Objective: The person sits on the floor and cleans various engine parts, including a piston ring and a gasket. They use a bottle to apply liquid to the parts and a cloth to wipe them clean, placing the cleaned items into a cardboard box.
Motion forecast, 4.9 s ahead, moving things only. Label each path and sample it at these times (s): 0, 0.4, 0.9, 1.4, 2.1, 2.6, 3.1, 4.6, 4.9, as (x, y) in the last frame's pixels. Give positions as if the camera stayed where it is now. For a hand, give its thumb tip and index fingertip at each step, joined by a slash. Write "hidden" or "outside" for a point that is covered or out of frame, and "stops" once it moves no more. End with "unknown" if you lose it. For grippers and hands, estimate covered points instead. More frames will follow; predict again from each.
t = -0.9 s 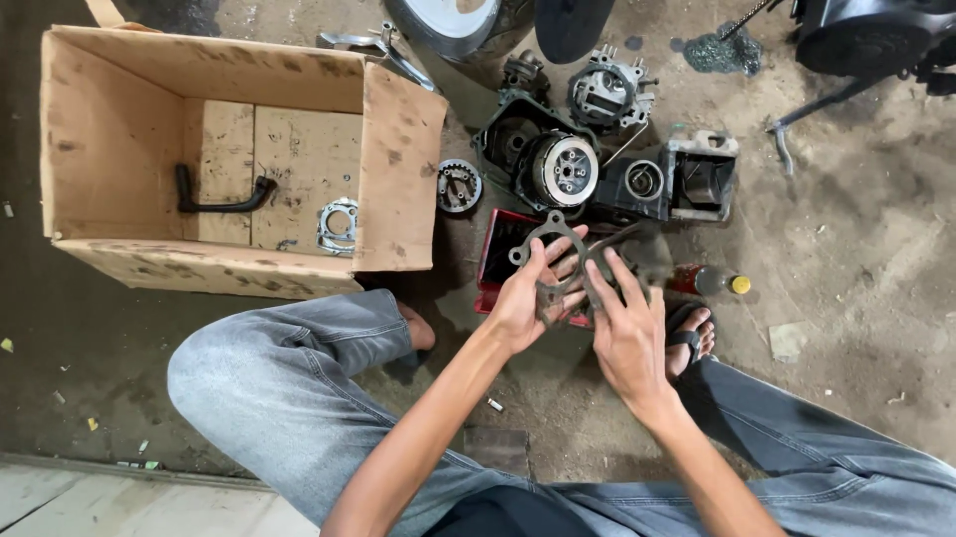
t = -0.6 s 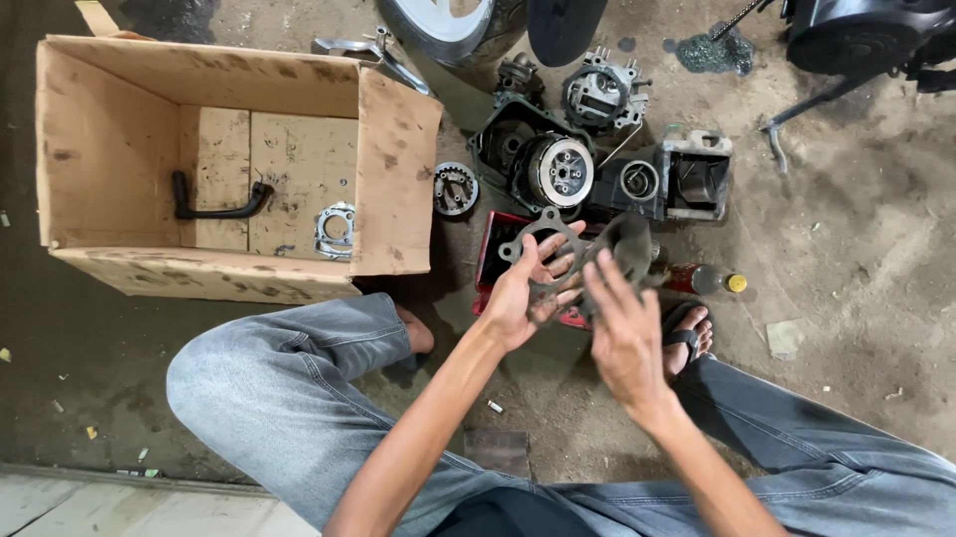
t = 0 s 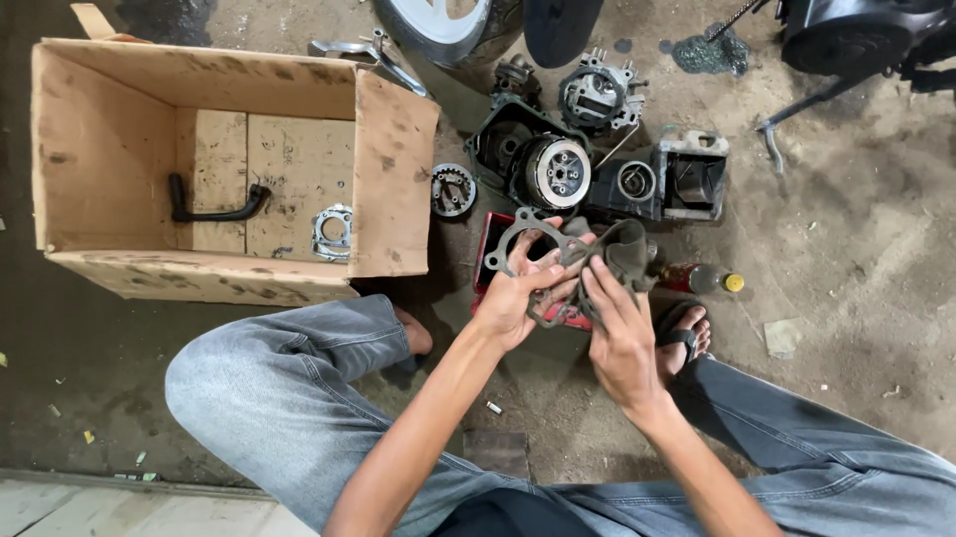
flat gray metal gasket: (536, 261) (537, 262) (531, 256) (539, 260) (538, 264) (551, 293) (563, 296) (546, 265) (564, 273)
dirty gray cloth: (617, 261) (609, 284) (573, 297) (580, 296) (587, 330) (597, 293) (603, 296) (586, 266) (624, 295)
left hand: (563, 271)/(555, 219) (559, 267)/(552, 216) (546, 252)/(537, 220) (463, 232)/(534, 207) (455, 225)/(542, 200) (536, 242)/(598, 269) (558, 260)/(604, 297) (519, 232)/(573, 243) (527, 224)/(583, 230)
right hand: (594, 300)/(579, 271) (587, 322)/(566, 295) (553, 338)/(527, 310) (563, 333)/(535, 304) (631, 297)/(619, 274) (570, 295)/(562, 279) (570, 286)/(576, 278) (556, 319)/(547, 312) (642, 270)/(638, 265)

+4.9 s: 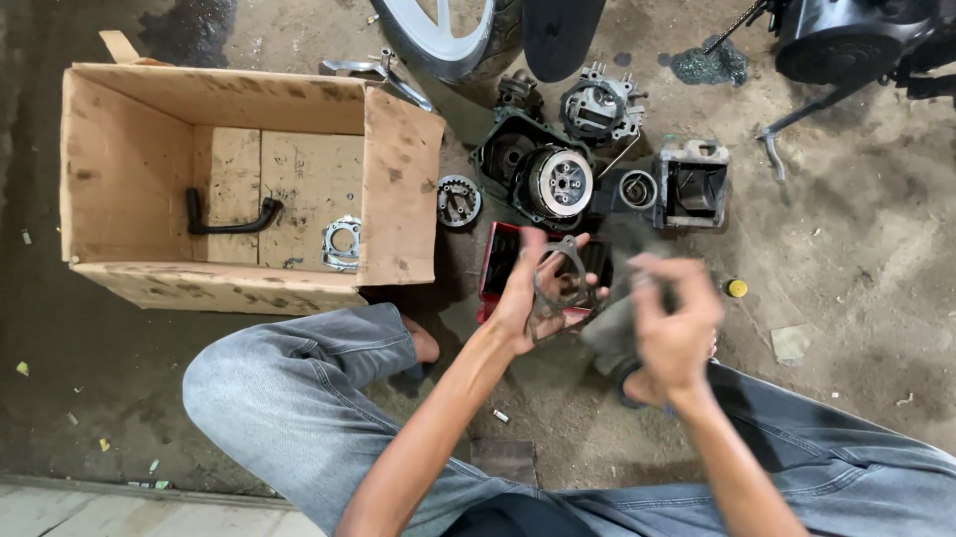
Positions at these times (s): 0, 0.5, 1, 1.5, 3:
flat gray metal gasket: (562, 279) (572, 277) (561, 280) (530, 269) (306, 191)
dirty gray cloth: (620, 298) (605, 341) (601, 349) (599, 349) (565, 366)
left hand: (524, 231)/(579, 236) (590, 294)/(591, 266) (571, 273)/(586, 234) (538, 259)/(534, 209) (263, 183)/(276, 184)
right hand: (637, 274)/(632, 269) (597, 308)/(601, 298) (594, 301)/(594, 304) (602, 302)/(596, 295) (565, 329)/(561, 332)

